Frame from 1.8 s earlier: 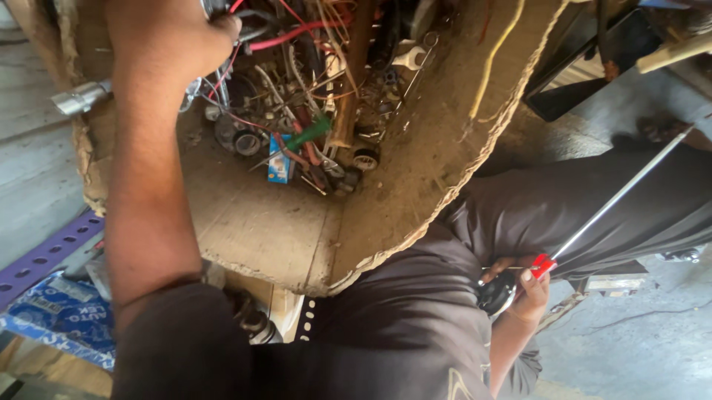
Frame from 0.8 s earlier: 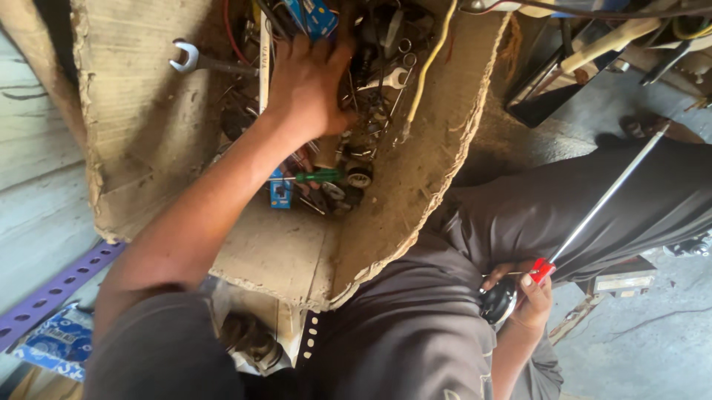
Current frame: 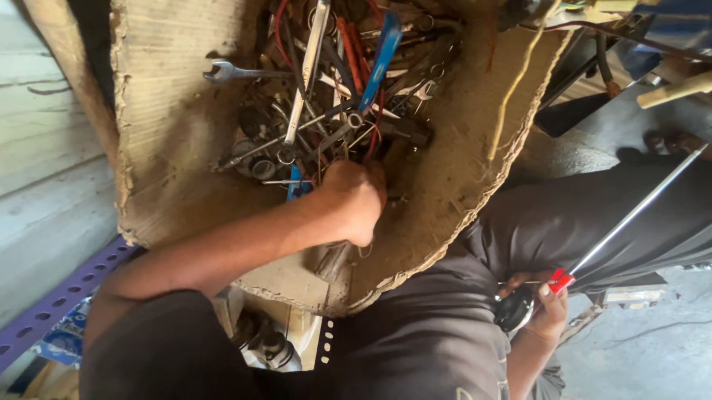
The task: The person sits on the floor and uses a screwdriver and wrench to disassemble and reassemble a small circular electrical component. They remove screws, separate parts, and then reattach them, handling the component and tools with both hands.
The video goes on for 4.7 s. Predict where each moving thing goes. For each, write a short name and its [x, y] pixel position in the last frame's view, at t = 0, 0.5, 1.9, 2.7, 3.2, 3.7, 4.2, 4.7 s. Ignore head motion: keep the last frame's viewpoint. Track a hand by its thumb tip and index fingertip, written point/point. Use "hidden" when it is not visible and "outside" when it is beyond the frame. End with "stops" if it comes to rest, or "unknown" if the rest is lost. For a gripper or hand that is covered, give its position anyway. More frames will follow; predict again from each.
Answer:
long red-handled screwdriver: [614, 230] [618, 230] [616, 232] [612, 228] [578, 227] [563, 241] [558, 224] [568, 351]
round black and chrome horn: [514, 309] [516, 310] [512, 310] [510, 307] [490, 292] [489, 278] [484, 261] [505, 344]
small silver wrench: [523, 282] [527, 284] [523, 282] [521, 280] [503, 265] hidden hidden hidden
long flat silver spanner: [308, 69] [308, 69] [283, 61] [292, 66] hidden hidden hidden hidden
steel socket wrench: hidden hidden hidden [373, 97] [357, 40] hidden hidden hidden
flat blue carton: [380, 61] [416, 46] [416, 46] [416, 46] [416, 46] hidden hidden hidden
left hand: [359, 232]/[364, 193] [398, 198]/[385, 175] [308, 81]/[296, 60] [361, 107]/[369, 80] [354, 83]/[349, 44] unknown
right hand: [546, 291]/[534, 284] [547, 291]/[537, 282] [545, 291]/[538, 278] [541, 290]/[531, 278] [515, 272]/[503, 261] [514, 260]/[511, 246] [499, 249]/[495, 240] [540, 336]/[542, 325]

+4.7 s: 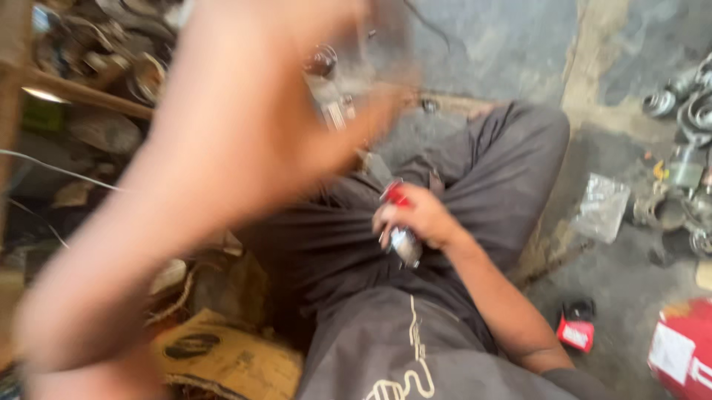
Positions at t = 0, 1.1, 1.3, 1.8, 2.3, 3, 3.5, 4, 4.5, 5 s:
long red-handled screwdriver: [392, 191] [471, 176] [456, 182] [435, 193] [425, 194] stops
round black and chrome horn: [405, 244] [427, 193] [427, 185] [416, 202] [376, 194] [388, 184] [386, 188] [374, 186] stops
small silver wrench: hidden [460, 233] [446, 241] [441, 238] [443, 223] [425, 205] [421, 211] [405, 210] [400, 212] [397, 206]
left hand: [389, 134]/[374, 110] [418, 190]/[431, 183] [419, 181]/[431, 180] [395, 166]/[420, 179] [359, 166]/[381, 170] [376, 169]/[394, 155] [379, 173]/[392, 165] [361, 175]/[372, 166] [361, 174]/[368, 163] [357, 171]/[389, 158]
right hand: [388, 215]/[382, 209] [466, 241]/[468, 224] [467, 244]/[473, 226] [447, 255]/[450, 243] [442, 239]/[446, 232] [428, 209]/[425, 215] [421, 210]/[420, 224] [408, 206]/[402, 213] [403, 208]/[401, 227] [394, 204]/[395, 216]

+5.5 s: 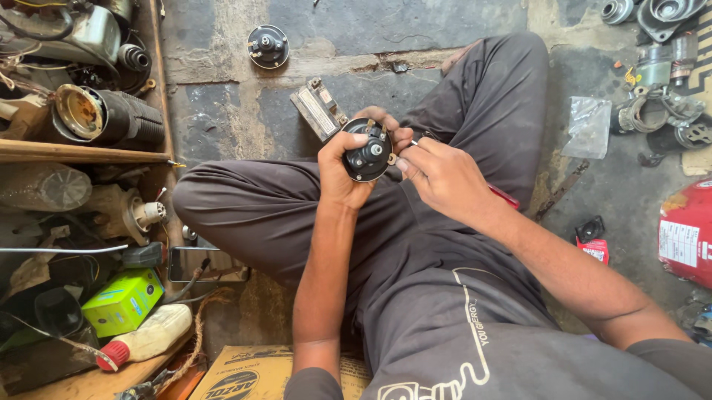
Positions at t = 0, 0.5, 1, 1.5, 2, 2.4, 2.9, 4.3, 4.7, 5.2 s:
round black and chrome horn: [366, 150] [370, 140] [342, 125] [375, 134] [379, 140] [374, 144] [373, 132] [374, 134] [369, 133] [418, 133]
small silver wrench: [400, 162] [406, 156] [425, 144] [409, 161] [413, 162] [407, 161] [397, 152] [404, 160] [413, 155] [444, 111]
left hand: [359, 138]/[376, 117] [361, 132]/[357, 107] [325, 122]/[341, 78] [369, 133]/[359, 104] [369, 145]/[371, 106] [368, 137]/[357, 115] [378, 129]/[364, 103] [372, 128]/[366, 102] [356, 125]/[359, 91] [370, 130]/[402, 97]
right hand: [400, 165]/[404, 160] [403, 146]/[411, 145] [419, 142]/[422, 140] [407, 162]/[410, 163] [414, 162]/[414, 164] [406, 161]/[410, 161] [394, 155]/[395, 165] [402, 160]/[405, 166] [414, 154]/[414, 159] [444, 110]/[436, 124]

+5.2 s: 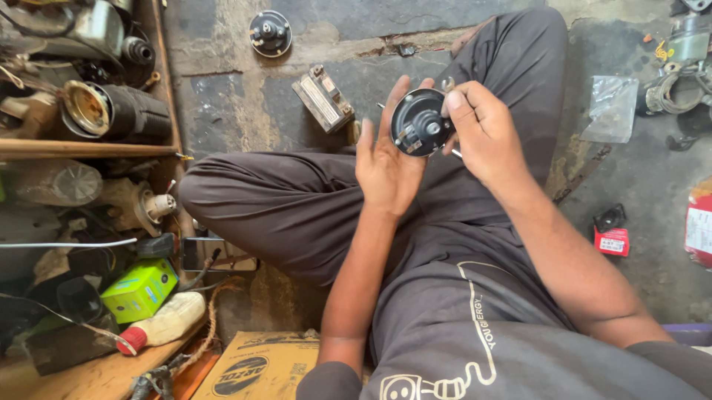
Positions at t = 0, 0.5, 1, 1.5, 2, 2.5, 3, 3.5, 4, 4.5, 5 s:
round black and chrome horn: [422, 122] [399, 136] [396, 143] [390, 135] [396, 135] [385, 134] [376, 129] [375, 133] [372, 135] [373, 132] [407, 125]
small silver wrench: [449, 98] [450, 157] [434, 163] [431, 146] [435, 162] [425, 159] [410, 152] [402, 157] [406, 154] [411, 149] [446, 122]
left hand: [371, 119]/[405, 84] [365, 119]/[395, 99] [383, 126]/[398, 112] [387, 142]/[385, 113] [379, 128]/[396, 108] [373, 136]/[382, 110] [358, 119]/[377, 102] [365, 125]/[369, 106] [360, 126]/[373, 110] [352, 121]/[363, 108] [379, 113]/[413, 115]
right hand: [449, 97]/[441, 112] [450, 157]/[455, 153] [431, 166]/[438, 161] [425, 153]/[430, 161] [432, 163]/[440, 159] [423, 160]/[424, 170] [410, 153]/[412, 156] [400, 153]/[402, 171] [406, 157]/[410, 162] [402, 152]/[403, 143] [432, 135]/[433, 117]

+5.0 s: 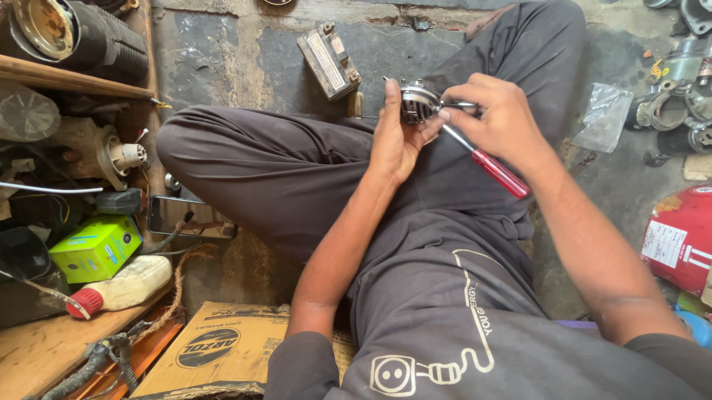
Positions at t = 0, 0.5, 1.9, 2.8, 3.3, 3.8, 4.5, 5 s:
long red-handled screwdriver: [459, 138] [459, 138] [459, 138] [491, 184] [492, 197] [493, 197] [531, 178] [519, 147]
round black and chrome horn: [416, 103] [422, 126] [407, 120] [415, 114] [416, 112] [418, 112] [442, 122] [434, 115]
small silver wrench: [459, 106] [426, 131] hidden hidden hidden hidden hidden hidden
left hand: [388, 86]/[421, 94] [425, 139]/[419, 100] [389, 133]/[389, 122] [407, 136]/[388, 132] [411, 133]/[394, 129] [411, 133]/[395, 128] [444, 140]/[422, 136] [432, 135]/[414, 130]
right hand: [443, 117]/[448, 98] [433, 138]/[441, 124] [422, 119]/[398, 102] [538, 237]/[535, 202] [536, 251]/[531, 216] [538, 247]/[531, 210] [601, 232]/[571, 188] [614, 189]/[555, 156]

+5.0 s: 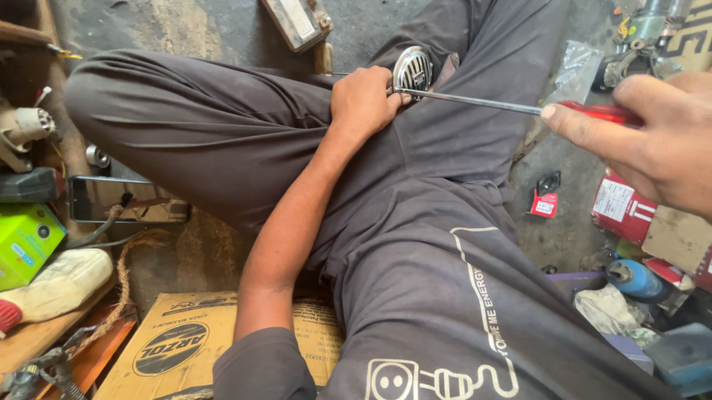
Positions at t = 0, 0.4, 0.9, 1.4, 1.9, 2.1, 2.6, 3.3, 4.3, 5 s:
long red-handled screwdriver: [523, 109] [512, 114] [501, 132] [487, 137] [483, 140] [481, 142] [510, 127] [511, 94] [490, 105] [482, 53]
round black and chrome horn: [412, 73] [404, 67] [405, 63] [402, 61] [401, 60] [401, 60] [400, 65] [367, 69] [396, 72] [411, 78]
left hand: [410, 96]/[390, 91] [409, 92]/[378, 85] [407, 87]/[380, 79] [403, 85]/[376, 77] [403, 86]/[376, 75] [401, 84]/[373, 76] [395, 89]/[379, 86] [373, 94]/[345, 89] [402, 95]/[379, 93] [420, 107]/[387, 99]
right hand: [605, 153]/[552, 119] [576, 152]/[530, 132] [568, 186]/[518, 153] [549, 190]/[509, 159] [524, 196]/[506, 161] [509, 179]/[502, 161] [544, 156]/[555, 137] [563, 115]/[555, 79] [573, 127]/[512, 110] [564, 141]/[570, 114]

